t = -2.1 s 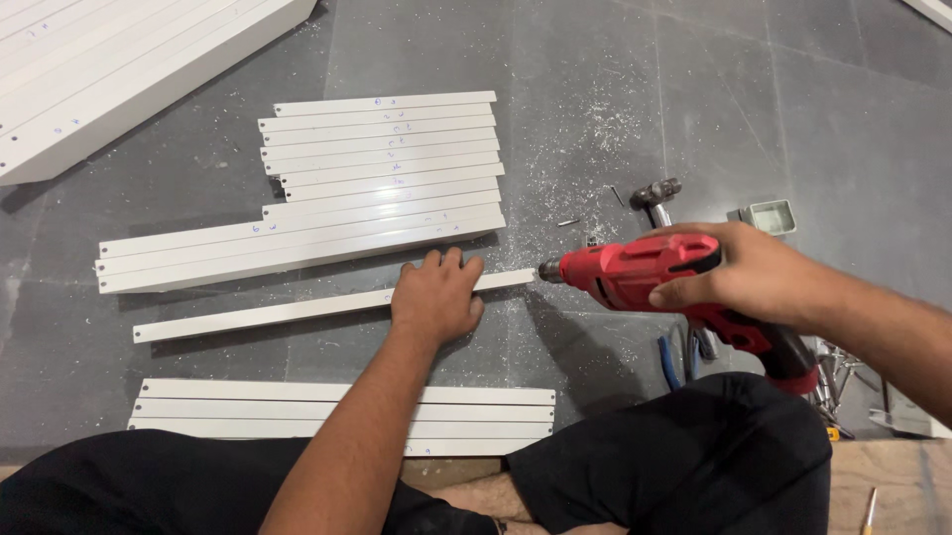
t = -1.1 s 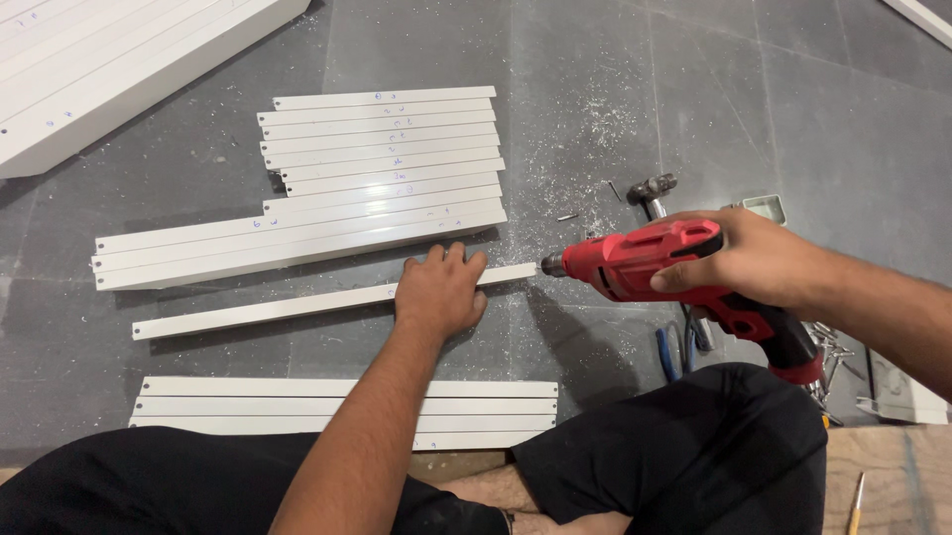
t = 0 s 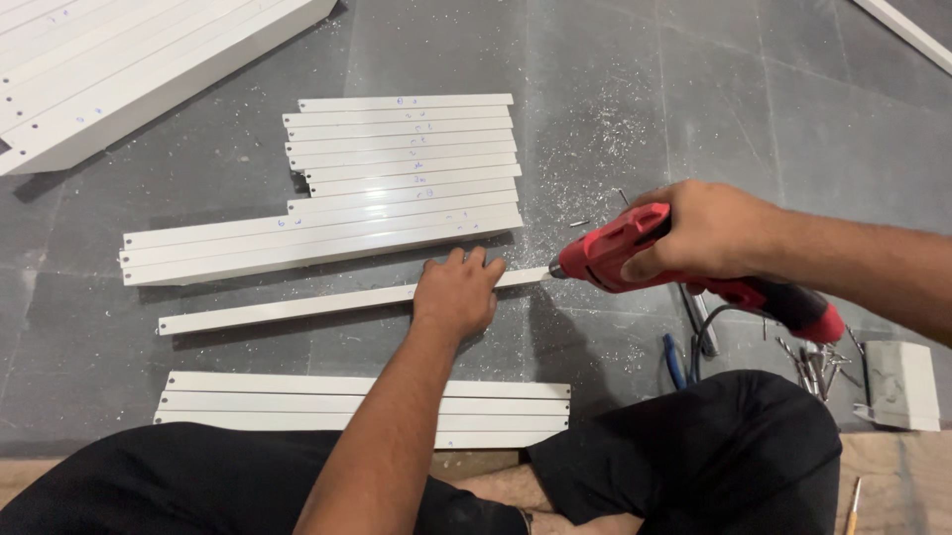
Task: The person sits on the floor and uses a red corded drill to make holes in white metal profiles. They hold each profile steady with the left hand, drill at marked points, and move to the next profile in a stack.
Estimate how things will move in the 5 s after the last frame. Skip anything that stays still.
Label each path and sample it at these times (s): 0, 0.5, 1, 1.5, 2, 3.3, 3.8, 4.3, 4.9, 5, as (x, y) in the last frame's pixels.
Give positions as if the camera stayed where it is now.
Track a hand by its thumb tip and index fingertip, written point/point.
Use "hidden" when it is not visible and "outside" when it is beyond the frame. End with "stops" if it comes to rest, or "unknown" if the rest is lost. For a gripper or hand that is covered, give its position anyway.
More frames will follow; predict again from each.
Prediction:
red corded drill: (654, 256) (611, 259) (593, 276) (611, 275) (591, 270) (601, 270) (592, 272) (579, 275) (596, 287) (606, 288)
long white metal profile: (354, 300) (344, 292) (357, 314) (380, 311) (337, 291) (340, 262) (330, 275) (331, 296) (353, 303) (355, 303)
left hand: (491, 298)/(490, 271) (480, 291)/(490, 267) (477, 303)/(456, 274) (479, 309)/(462, 277) (479, 303)/(468, 277) (486, 280)/(484, 273) (485, 282)/(489, 266) (470, 301)/(476, 275) (465, 314)/(458, 284) (465, 315)/(457, 283)
right hand: (629, 278)/(632, 232) (607, 298)/(603, 230) (613, 269)/(608, 265) (630, 287)/(591, 260) (630, 296)/(602, 263) (620, 306)/(602, 241) (615, 312)/(587, 244) (610, 304)/(580, 264) (606, 299)/(589, 274) (628, 307)/(602, 289)

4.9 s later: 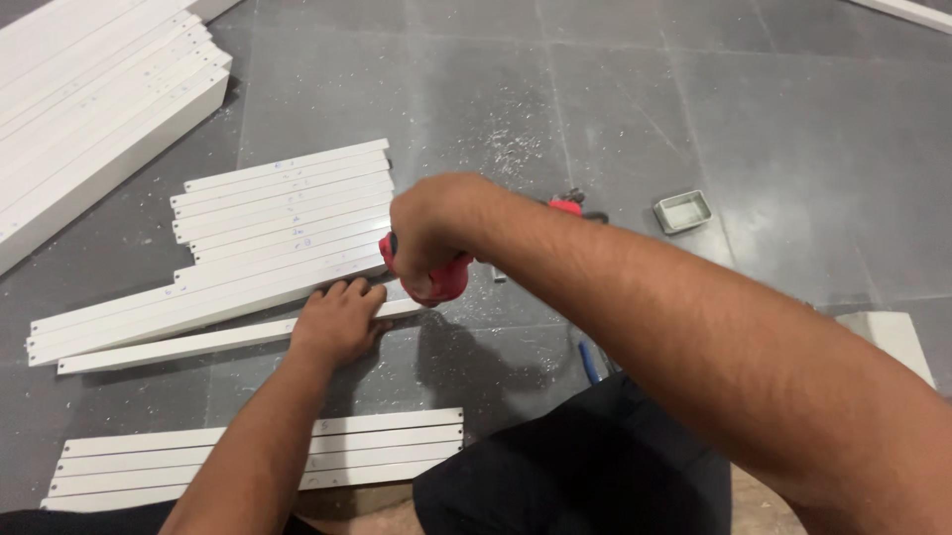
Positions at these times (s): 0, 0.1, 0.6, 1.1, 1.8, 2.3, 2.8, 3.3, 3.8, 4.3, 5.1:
red corded drill: (443, 275) (452, 274) (434, 280) (438, 282) (512, 114) (539, 248) (528, 245) (556, 213) (529, 242) (547, 270) (476, 251)
long white metal profile: (245, 336) (249, 335) (255, 336) (249, 333) (250, 336) (245, 338) (269, 411) stops
long white metal profile: (220, 308) (220, 308) (220, 308) (220, 308) (220, 308) (220, 308) (220, 308) (220, 308) (237, 317) (234, 339) (235, 346)
left hand: (387, 326)/(378, 299) (389, 326)/(379, 298) (392, 326)/(384, 292) (391, 324)/(384, 293) (393, 325)/(384, 295) (379, 319)/(381, 299) (417, 400)/(400, 380) (367, 309)/(347, 282) (354, 305)/(329, 286) (375, 323)/(367, 296) (376, 325)/(367, 296)
right hand: (445, 284)/(444, 264) (469, 287)/(458, 275) (452, 296)/(441, 277) (457, 291)/(432, 270) (526, 175)/(495, 84) (560, 260)/(550, 241) (545, 248)/(536, 235) (593, 236)/(548, 215) (556, 248)/(526, 240) (549, 288)/(545, 242) (438, 241)/(466, 241)

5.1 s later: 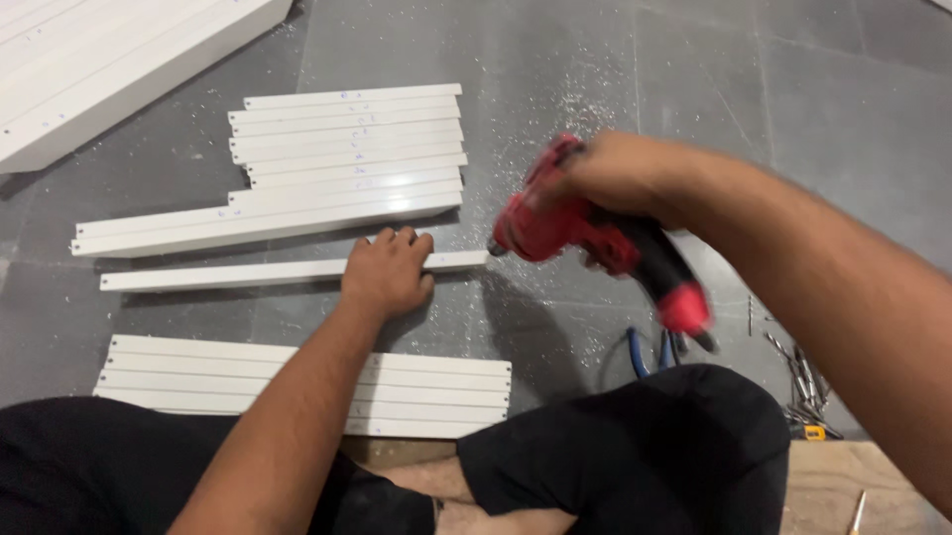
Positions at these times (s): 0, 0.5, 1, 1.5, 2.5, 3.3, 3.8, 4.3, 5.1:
red corded drill: (573, 220) (516, 211) (553, 217) (601, 219) (597, 217) (592, 208) (588, 207) (570, 216) (636, 207)
long white metal profile: (295, 272) (300, 272) (299, 272) (315, 272) (330, 268) (333, 268) (332, 268) (333, 272) (307, 265)
left hand: (426, 279)/(420, 248) (427, 277)/(419, 247) (440, 277)/(424, 247) (467, 277)/(458, 251) (478, 275)/(471, 252) (478, 273)/(472, 249) (475, 272)/(471, 250) (475, 273)/(473, 251) (450, 273)/(440, 248)
right hand: (540, 201)/(560, 208) (476, 161)/(484, 172) (502, 204)/(529, 189) (594, 250)/(574, 196) (592, 256)/(576, 194) (597, 242)/(580, 186) (599, 239)/(576, 184) (595, 253)/(562, 194) (637, 250)/(645, 170)

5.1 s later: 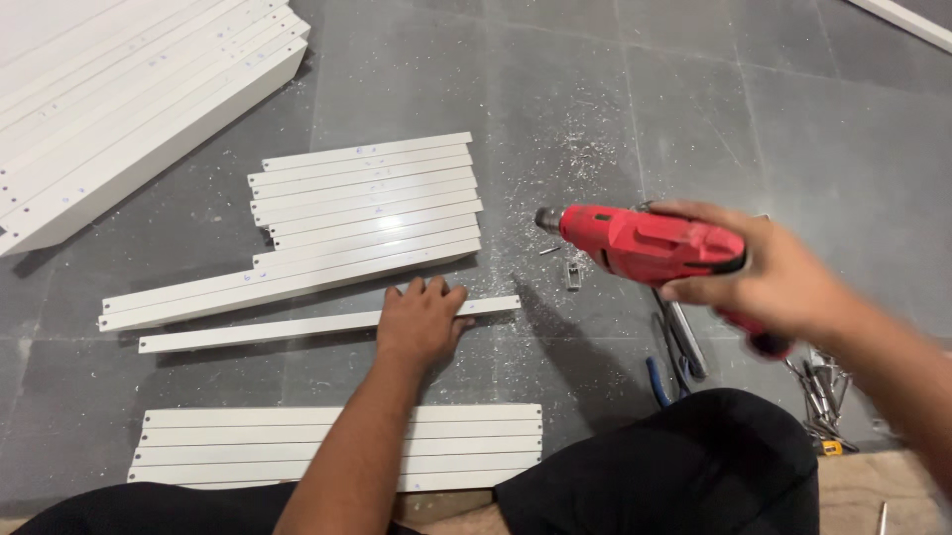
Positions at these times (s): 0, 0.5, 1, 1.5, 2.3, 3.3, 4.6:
red corded drill: (662, 253) (640, 270) (615, 266) (610, 274) (620, 278) (534, 262) (591, 246)
long white metal profile: (330, 324) (338, 389) stops
long white metal profile: (292, 285) (292, 285) (292, 285) (328, 293) (301, 302) (309, 314) (313, 305)
left hand: (473, 320)/(459, 295) (475, 384)/(452, 364) (409, 268)/(386, 238) (420, 298)/(401, 271) (435, 303)/(422, 278) (429, 309)/(414, 283) (453, 305)/(438, 278)
right hand: (669, 295)/(665, 217) (648, 281)/(638, 263) (620, 277)/(615, 249) (617, 281)/(612, 250) (625, 313)/(606, 243) (483, 213)/(501, 213) (596, 282)/(576, 221)

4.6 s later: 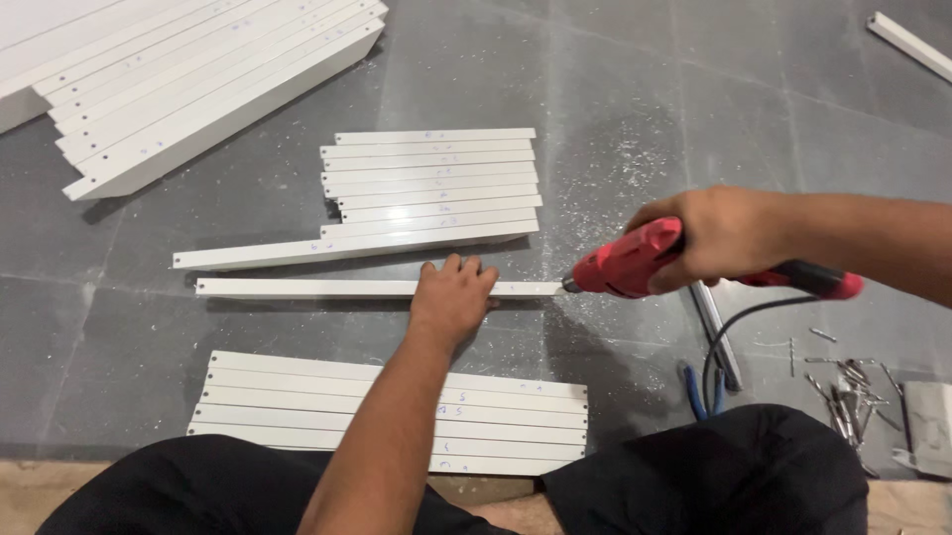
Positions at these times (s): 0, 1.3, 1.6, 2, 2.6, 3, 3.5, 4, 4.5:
red corded drill: (652, 260) (647, 253) (644, 255) (637, 262) (629, 265) (713, 216) (679, 303) (678, 299) (642, 263)
right hand: (657, 294)/(636, 236) (661, 289)/(637, 228) (663, 289)/(636, 230) (663, 296)/(624, 234) (650, 305)/(616, 241) (717, 257)/(703, 187) (675, 320)/(678, 275) (668, 324)/(661, 270) (636, 282)/(630, 246)

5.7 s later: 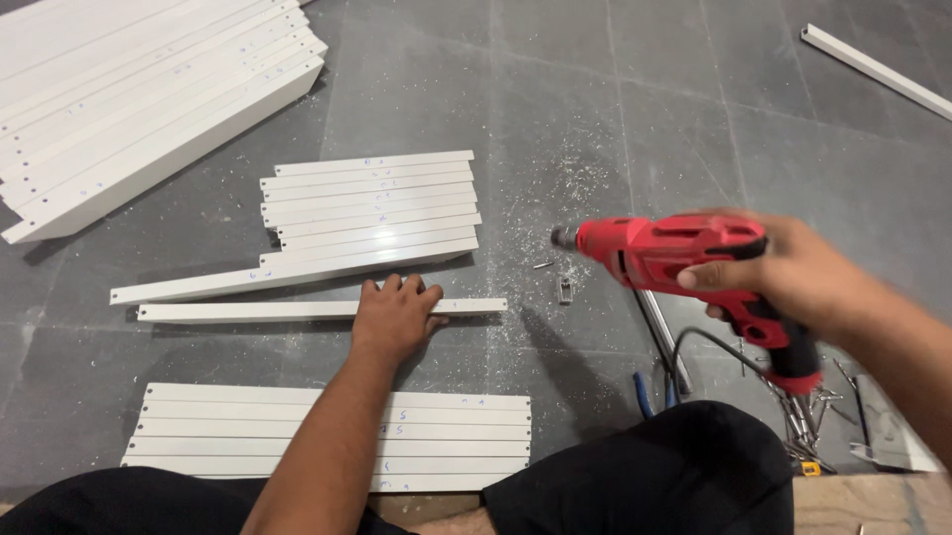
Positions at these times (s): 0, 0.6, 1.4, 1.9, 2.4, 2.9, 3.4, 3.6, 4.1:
red corded drill: (687, 262) (608, 297) (598, 290) (592, 292) (592, 293) (588, 292) stops
long white metal profile: (323, 311) (338, 348) (346, 359) stops
left hand: (446, 321)/(433, 295) (456, 350)/(435, 332) (454, 369)/(430, 352) (453, 371)/(428, 354) (450, 373)/(434, 352) (516, 375)/(488, 356) (460, 357)/(486, 333) (450, 368)/(476, 340) (486, 367)/(481, 359)
right hand: (691, 281)/(689, 235) (612, 300)/(611, 284) (600, 286)/(594, 280) (593, 287)/(588, 279) (591, 289)/(587, 280) (588, 288)/(584, 276) stops

